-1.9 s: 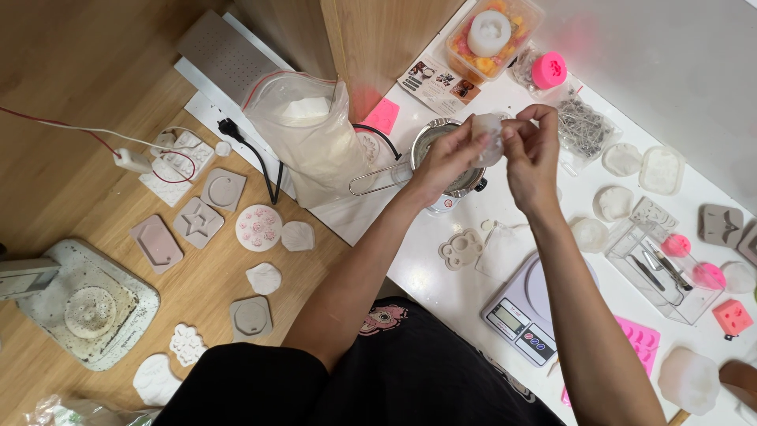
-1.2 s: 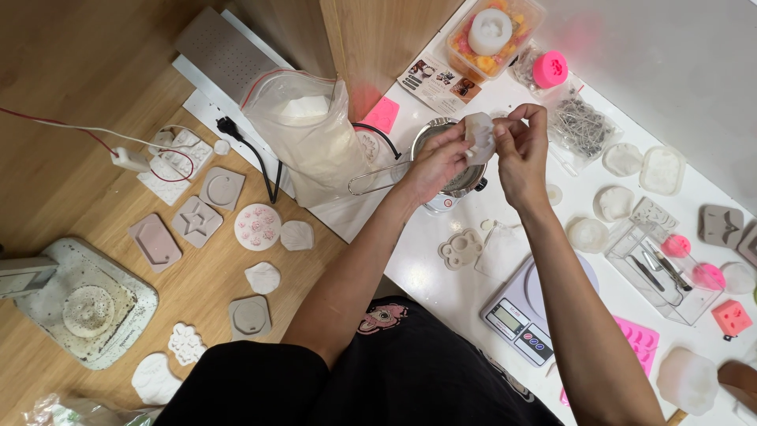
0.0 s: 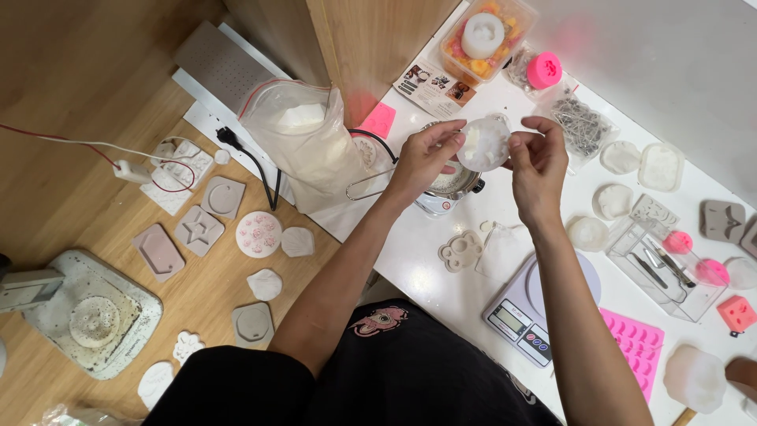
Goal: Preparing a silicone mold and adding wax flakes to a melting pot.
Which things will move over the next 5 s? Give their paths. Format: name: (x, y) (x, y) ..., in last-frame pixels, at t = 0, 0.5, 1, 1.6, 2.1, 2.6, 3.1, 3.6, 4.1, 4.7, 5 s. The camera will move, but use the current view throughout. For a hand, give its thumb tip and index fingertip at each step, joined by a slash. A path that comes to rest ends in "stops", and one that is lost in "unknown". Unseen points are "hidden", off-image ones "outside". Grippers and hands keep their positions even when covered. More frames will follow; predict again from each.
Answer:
round translucent silicone mold: (484, 143) (476, 160) (460, 150) (453, 158) (444, 155) (443, 154) (442, 149) (446, 145) (446, 144) (444, 143) (451, 145)
left hand: (462, 138)/(465, 125) (463, 133)/(472, 129) (456, 129)/(448, 123) (446, 133)/(445, 123) (433, 137)/(429, 130) (438, 150)/(431, 132) (442, 163)/(443, 142) (439, 151)/(434, 138) (442, 156)/(435, 141) (430, 149)/(425, 135) (430, 147)/(428, 139)
right hand: (515, 136)/(525, 122) (497, 142)/(486, 145) (482, 152)/(475, 127) (462, 158)/(468, 134) (461, 155)/(458, 142) (454, 163)/(455, 151) (458, 167)/(460, 154) (454, 159)/(457, 152) (451, 161)/(454, 152) (461, 157)/(465, 149) (471, 150)/(471, 142)

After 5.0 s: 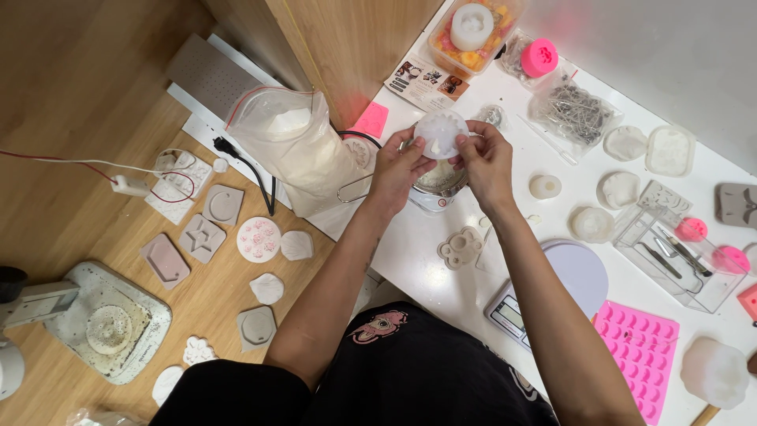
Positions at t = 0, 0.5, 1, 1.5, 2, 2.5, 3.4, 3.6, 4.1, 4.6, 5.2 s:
round translucent silicone mold: (441, 134) (435, 137) (434, 139) (434, 133) (424, 129) (436, 132) (435, 137) (426, 143) (421, 150) (426, 141) (427, 142)
needle tool with wooden handle: (705, 414) (705, 414) (705, 414) (705, 414) (705, 414) (705, 414) (691, 403) outside (535, 205) (493, 163) (490, 162)
left hand: (420, 138)/(419, 130) (419, 139)/(417, 131) (424, 145)/(421, 133) (426, 144)/(421, 131) (423, 146)/(411, 127) (427, 143)/(421, 126) (414, 147)/(410, 137) (410, 169)/(405, 147) (410, 165)/(403, 150) (412, 155)/(414, 138) (414, 154)/(416, 139)
right hand: (461, 138)/(462, 129) (456, 149)/(450, 141) (436, 156)/(444, 146) (437, 157)/(444, 142) (452, 158)/(450, 139) (457, 169)/(462, 163) (667, 402)/(666, 413) (727, 409)/(731, 415) (485, 187)/(490, 179) (461, 154)/(467, 149) (458, 157)/(462, 150)

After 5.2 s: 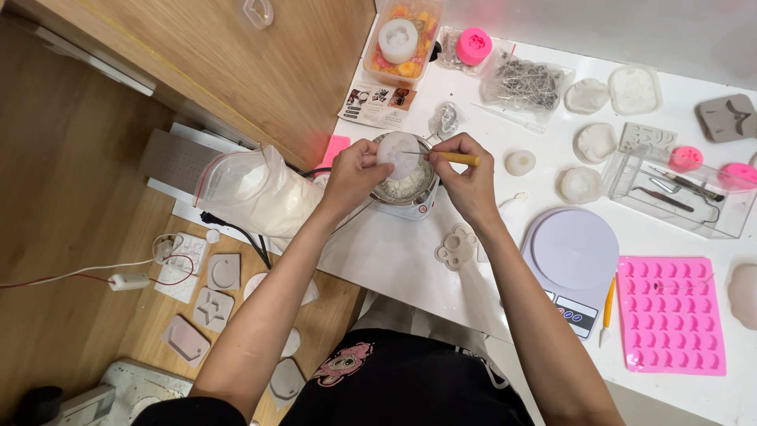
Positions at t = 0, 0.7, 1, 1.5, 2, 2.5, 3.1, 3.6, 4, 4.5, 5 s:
needle tool with wooden handle: (451, 156) (451, 156) (452, 156) (451, 160) (446, 162) (443, 166) stops
right hand: (430, 160)/(431, 152) (432, 161)/(430, 153) (432, 161)/(431, 153) (432, 165)/(430, 159) (429, 165)/(428, 158) (424, 168)/(423, 160) stops

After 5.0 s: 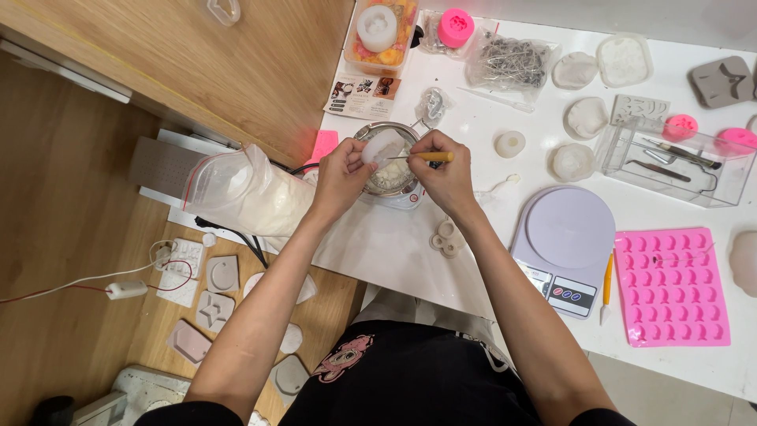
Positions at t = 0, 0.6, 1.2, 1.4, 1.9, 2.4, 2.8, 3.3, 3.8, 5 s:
round translucent silicone mold: (383, 147) (383, 145) (373, 138) (364, 133) (373, 137) (383, 135) (388, 135) (387, 129) (386, 128) (382, 135)
needle tool with wooden handle: (427, 156) (421, 149) (431, 155) (443, 165) (448, 153) (422, 149) (424, 150) (424, 143) (421, 144) (424, 152)
left hand: (375, 165)/(372, 147) (376, 162)/(374, 144) (364, 153)/(361, 138) (356, 150)/(351, 136) (363, 152)/(359, 139) (371, 153)/(368, 138) (375, 151)/(373, 134) (374, 148)/(373, 130) (375, 147)/(372, 130) (367, 146)/(366, 135)
right hand: (414, 161)/(411, 154) (408, 156)/(405, 147) (416, 159)/(413, 153) (426, 170)/(425, 159) (428, 154)/(429, 143) (407, 152)/(406, 145) (413, 155)/(409, 146) (411, 148)/(408, 141) (411, 148)/(408, 142) (408, 156)/(407, 146)

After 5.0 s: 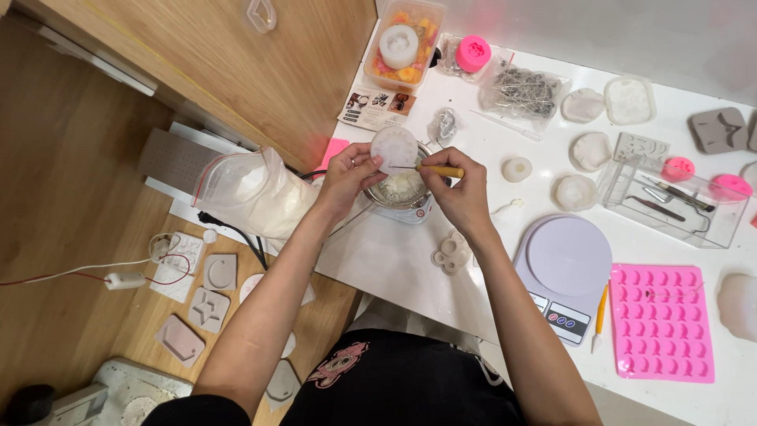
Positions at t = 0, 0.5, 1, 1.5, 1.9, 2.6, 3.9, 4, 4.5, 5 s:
round translucent silicone mold: (394, 150) (394, 149) (395, 149) (394, 152) (396, 160) (416, 169) (412, 162) (412, 165) (390, 165) (388, 168)
needle tool with wooden handle: (435, 169) (440, 171) (436, 175) (442, 170) (485, 172) (458, 167) (452, 154) (445, 152) (412, 202) (434, 187)
left hand: (379, 159)/(378, 149) (381, 158)/(380, 149) (384, 158)/(381, 151) (384, 160)/(380, 153) (381, 172)/(389, 160) (410, 175)/(412, 172) (406, 165)/(389, 155) (406, 166)/(393, 155) (357, 139)/(388, 130) (365, 142)/(383, 129)
right hand: (420, 172)/(420, 162) (425, 169)/(424, 162) (422, 175)/(421, 168) (429, 169)/(429, 161) (466, 166)/(463, 160) (427, 164)/(437, 156) (419, 167)/(442, 149) (420, 168)/(437, 149) (390, 200)/(396, 173) (417, 178)/(418, 159)

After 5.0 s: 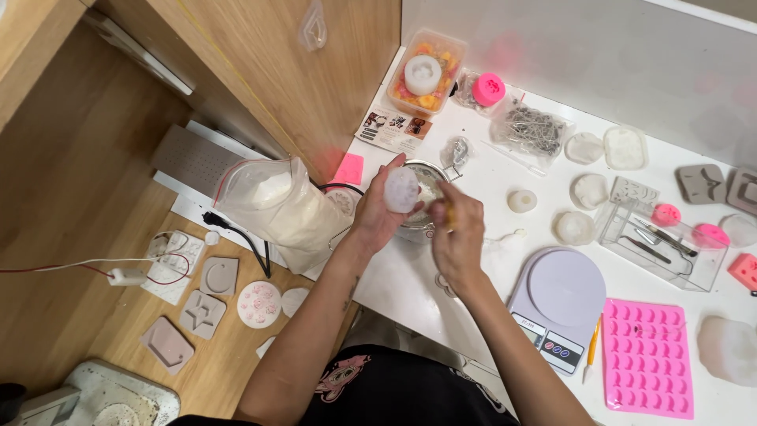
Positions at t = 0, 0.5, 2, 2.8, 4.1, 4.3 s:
needle tool with wooden handle: (451, 213) (468, 186) (470, 184) (487, 183) (474, 196) (477, 198)
left hand: (384, 162)/(401, 152) (404, 154)/(416, 151) (410, 158)/(424, 161) (388, 151)/(406, 154) (402, 150)/(423, 148) (404, 149)/(425, 148)
right hand: (436, 203)/(436, 184) (455, 180)/(452, 175) (463, 178)/(454, 178) (481, 177)/(474, 174) (462, 192)/(464, 185) (465, 192)/(465, 187)

